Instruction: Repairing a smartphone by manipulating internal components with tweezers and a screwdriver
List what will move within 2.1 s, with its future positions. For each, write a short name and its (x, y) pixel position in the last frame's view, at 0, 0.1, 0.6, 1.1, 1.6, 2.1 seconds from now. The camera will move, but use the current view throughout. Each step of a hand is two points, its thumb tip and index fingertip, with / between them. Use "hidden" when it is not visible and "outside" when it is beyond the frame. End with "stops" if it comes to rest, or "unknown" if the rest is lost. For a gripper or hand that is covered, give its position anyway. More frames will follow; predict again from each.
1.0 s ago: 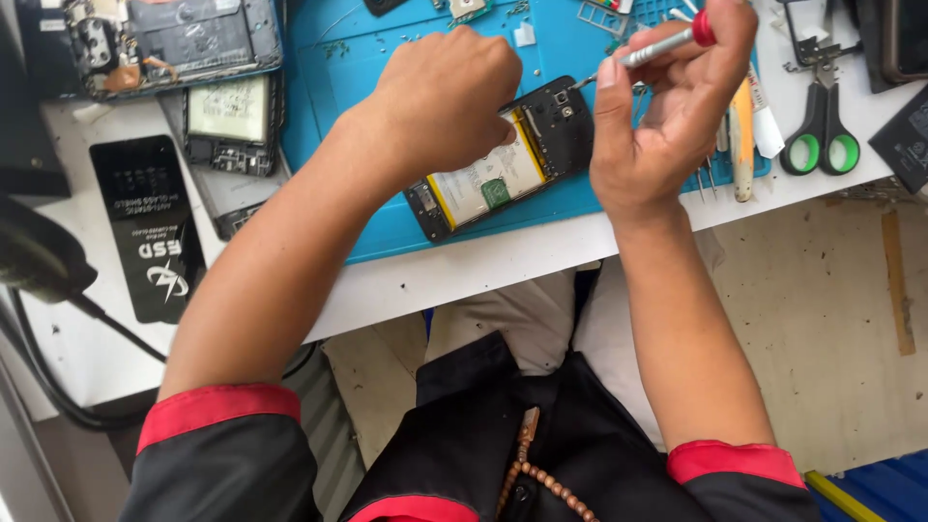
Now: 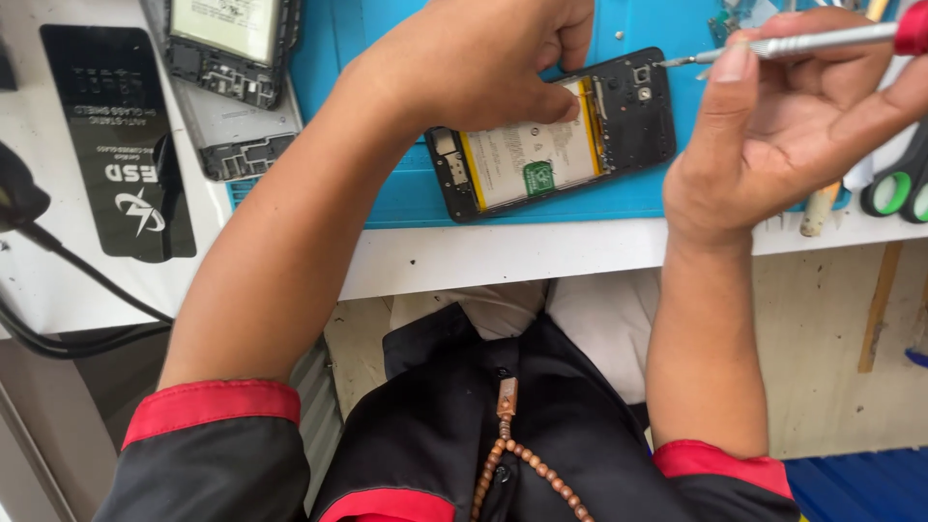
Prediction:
silver precision screwdriver with red cap: (805, 45) (791, 46) (796, 43) (800, 41) (804, 38) (797, 27)
left hand: (557, 114)/(554, 76) (561, 112)/(555, 72) (569, 97)/(558, 62) (572, 98)/(522, 94) (555, 112)/(557, 71) (555, 114)/(557, 72)
right hand: (755, 48)/(921, 23) (754, 47)/(852, 47) unknown

